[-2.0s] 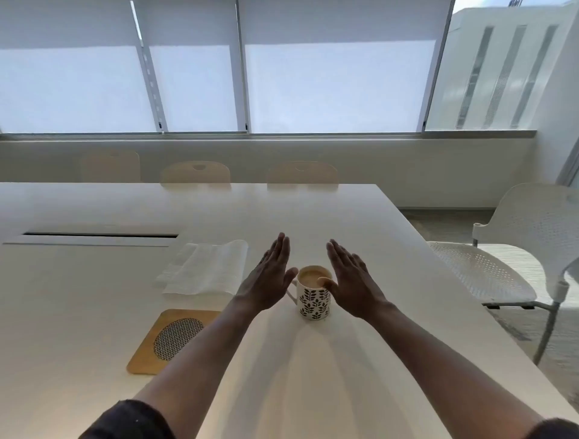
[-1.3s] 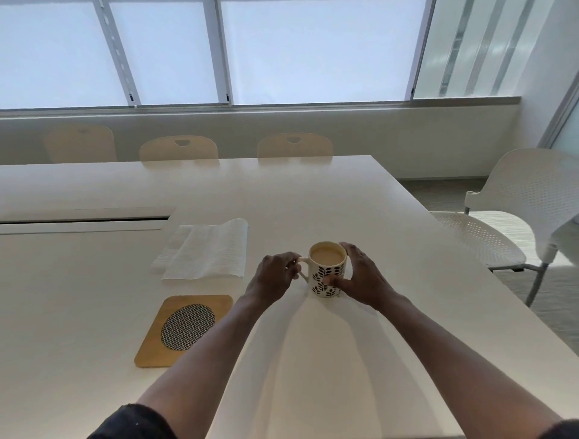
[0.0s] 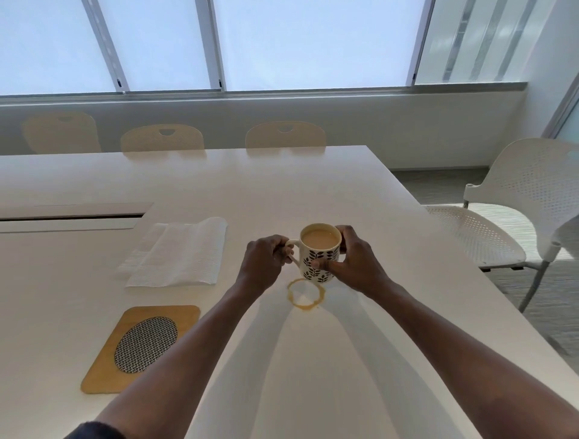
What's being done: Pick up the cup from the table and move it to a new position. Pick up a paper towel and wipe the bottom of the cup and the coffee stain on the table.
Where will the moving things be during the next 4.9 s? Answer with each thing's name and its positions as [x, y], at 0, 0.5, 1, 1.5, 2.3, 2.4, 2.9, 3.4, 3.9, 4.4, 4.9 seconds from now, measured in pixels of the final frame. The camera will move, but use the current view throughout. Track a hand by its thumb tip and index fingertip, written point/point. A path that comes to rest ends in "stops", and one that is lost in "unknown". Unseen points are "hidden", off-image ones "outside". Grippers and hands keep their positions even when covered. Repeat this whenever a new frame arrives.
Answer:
white mug with black leaf pattern: [319, 253] [343, 230] [354, 218] [354, 214] [355, 216] [355, 215] [355, 216] [350, 217] stops
left hand: [285, 247]/[289, 249] [311, 227]/[316, 229] [323, 216]/[328, 219] [325, 213]/[329, 215] [328, 213]/[331, 215] [329, 213]/[332, 215] [328, 219]/[328, 210] [289, 230]/[290, 217] [193, 257]/[207, 243] [181, 289]/[183, 255] [183, 274]/[185, 253]
right hand: [312, 263]/[330, 232] [338, 238]/[354, 214] [349, 226]/[363, 204] [350, 223]/[362, 203] [350, 223]/[363, 204] [350, 224]/[363, 204] [351, 224]/[365, 199] [355, 198]/[361, 181] [247, 236]/[243, 215] [199, 293]/[206, 255] [208, 261]/[209, 262]

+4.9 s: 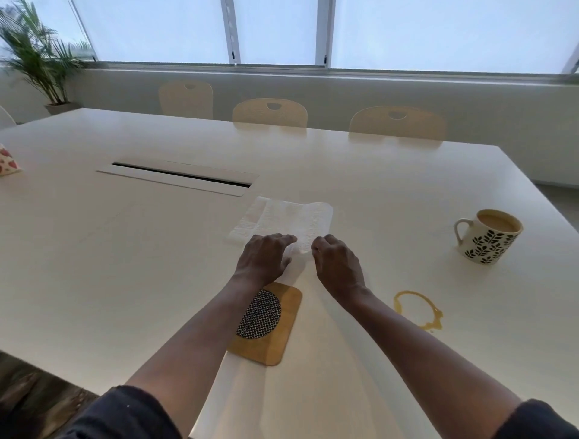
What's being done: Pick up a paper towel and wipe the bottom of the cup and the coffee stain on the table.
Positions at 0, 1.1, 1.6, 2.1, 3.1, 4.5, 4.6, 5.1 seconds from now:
white mug with black leaf pattern: [489, 237] [489, 237] [489, 237] [489, 237] [491, 235] [490, 236] [491, 234] [496, 220]
white paper towel: [289, 224] [357, 209] [472, 235] outside [549, 277] [546, 280] [543, 281] [512, 272]
left hand: [290, 254]/[294, 234] [343, 188]/[345, 183] [473, 212]/[476, 210] outside [465, 219]/[463, 223] [484, 209]/[465, 226] [484, 207]/[465, 224] [490, 187]/[473, 209]
right hand: [317, 249]/[317, 250] [360, 230]/[394, 199] [411, 274]/[470, 233] [530, 293]/[535, 282] [572, 284]/[575, 280] [572, 285]/[574, 279] [569, 287]/[572, 280] [545, 272]/[550, 256]

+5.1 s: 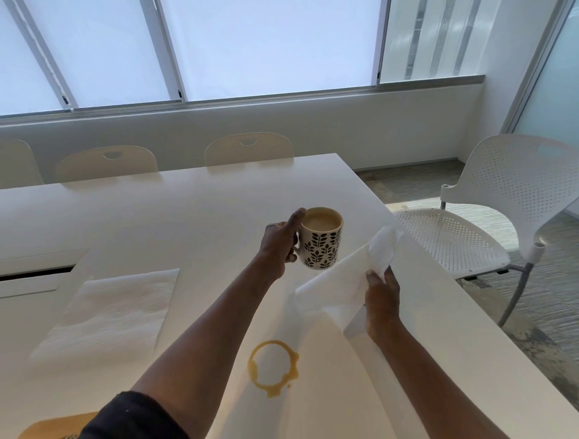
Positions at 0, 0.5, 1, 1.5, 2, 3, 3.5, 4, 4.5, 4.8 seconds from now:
white mug with black leaf pattern: [319, 239] [321, 237] [311, 235] [309, 233] [309, 230] [294, 237] [293, 236] [296, 233] stops
white paper towel: [348, 281] [338, 266] [331, 265] [305, 271] [286, 280] [327, 252] [318, 264] [294, 276] [286, 286] [279, 280]
left hand: [303, 210]/[297, 234] [299, 205]/[297, 231] [289, 205]/[289, 232] [284, 200]/[286, 229] [287, 198]/[287, 225] [270, 204]/[272, 231] [269, 204]/[270, 229] [272, 202]/[274, 228] stops
right hand: [369, 273]/[370, 256] [355, 255]/[330, 242] [345, 253]/[319, 241] [325, 247]/[306, 230] [298, 257]/[279, 244] [338, 227]/[320, 235] [323, 242]/[322, 242] [300, 269]/[308, 270] [292, 280]/[296, 269] [285, 265]/[282, 248]

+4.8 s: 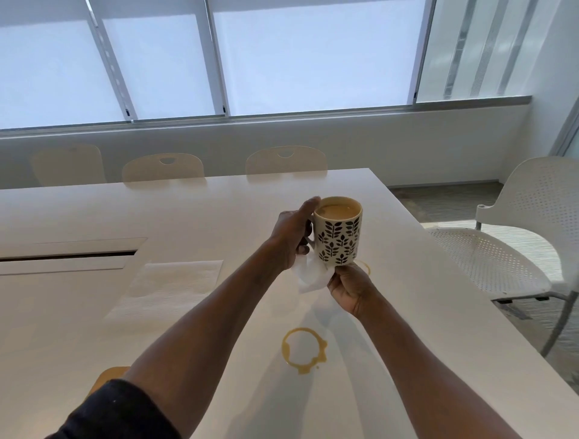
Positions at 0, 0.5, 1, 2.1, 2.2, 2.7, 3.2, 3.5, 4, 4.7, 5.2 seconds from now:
white mug with black leaf pattern: [337, 232] [332, 232] [336, 233] [325, 243] [326, 243] [320, 239] [322, 241] [322, 241] [326, 245] [331, 248] [352, 254]
white paper towel: [314, 273] [340, 281] [355, 269] [399, 285] [392, 277] [354, 260] [340, 290] [362, 283] [359, 259] [344, 315] [390, 315]
left hand: [317, 201]/[316, 224] [312, 203]/[313, 226] [316, 203]/[318, 224] [308, 217]/[309, 237] [309, 218]/[310, 237] [302, 214]/[302, 234] [305, 216]/[302, 236] [307, 216]/[304, 235] [309, 221]/[307, 240] [316, 224]/[314, 243] [339, 232]/[335, 251]
right hand: [320, 260]/[318, 246] [340, 266]/[332, 256] [366, 247]/[364, 235] [405, 272]/[407, 260] [399, 275]/[404, 260] [356, 267]/[360, 252] [358, 299]/[343, 282] [378, 281]/[366, 270] [378, 263]/[368, 264] [374, 321]/[364, 326] [398, 329]/[385, 320]

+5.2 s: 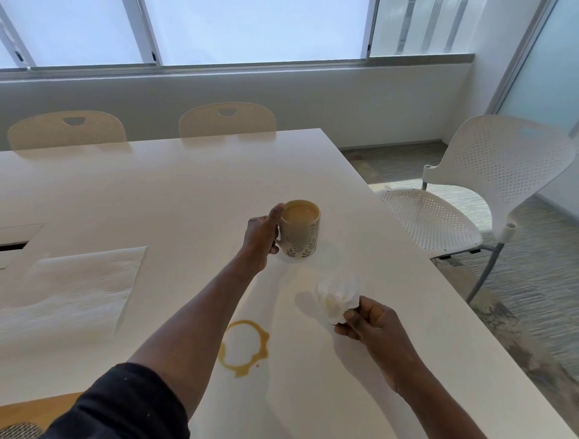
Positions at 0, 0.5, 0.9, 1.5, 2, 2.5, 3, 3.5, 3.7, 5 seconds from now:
white paper towel: [337, 298] [347, 297] [346, 298] [344, 297] [330, 286] [273, 284] [263, 309] [239, 338] [242, 357] [469, 363]
left hand: [282, 206]/[278, 227] [290, 208]/[287, 230] [291, 211]/[288, 232] [289, 209]/[290, 238] [251, 250]/[251, 249] [208, 298]/[210, 273] [200, 323]/[199, 294] [195, 342]/[196, 310] [192, 347]/[195, 313] [496, 401]/[509, 384]
right hand: [345, 312]/[332, 305] [356, 308]/[344, 298] [356, 309]/[342, 302] [354, 310]/[341, 306] [338, 307]/[332, 308] [277, 305]/[270, 291] [258, 348]/[253, 319] [239, 408]/[213, 372] [222, 432]/[210, 412] [537, 437]/[529, 420]

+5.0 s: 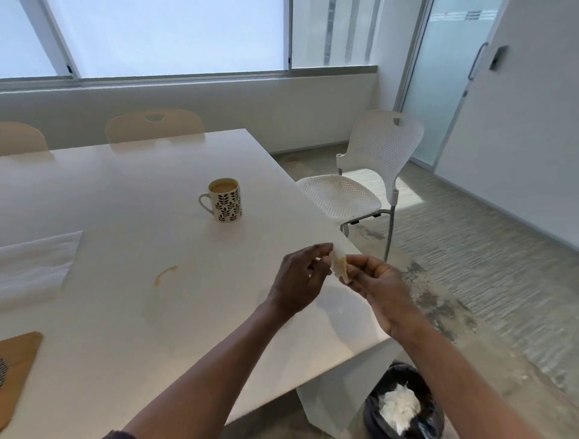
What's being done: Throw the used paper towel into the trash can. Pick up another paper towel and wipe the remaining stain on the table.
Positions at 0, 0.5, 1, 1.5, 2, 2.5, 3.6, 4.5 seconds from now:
white paper towel: [338, 263] [453, 288] [461, 357] [439, 374] [426, 393] [426, 393] hidden hidden
left hand: [325, 256]/[333, 247] [464, 284]/[471, 278] [437, 345]/[442, 335] [430, 363]/[427, 356] [427, 359]/[428, 357] [451, 345]/[452, 326] [301, 255]/[299, 221] [39, 300]/[16, 271]
right hand: [346, 270]/[342, 262] [475, 288]/[475, 287] [490, 361]/[488, 353] [475, 376]/[466, 368] [478, 374]/[473, 370] [489, 339]/[484, 346] [314, 232]/[307, 234] [60, 296]/[63, 276]

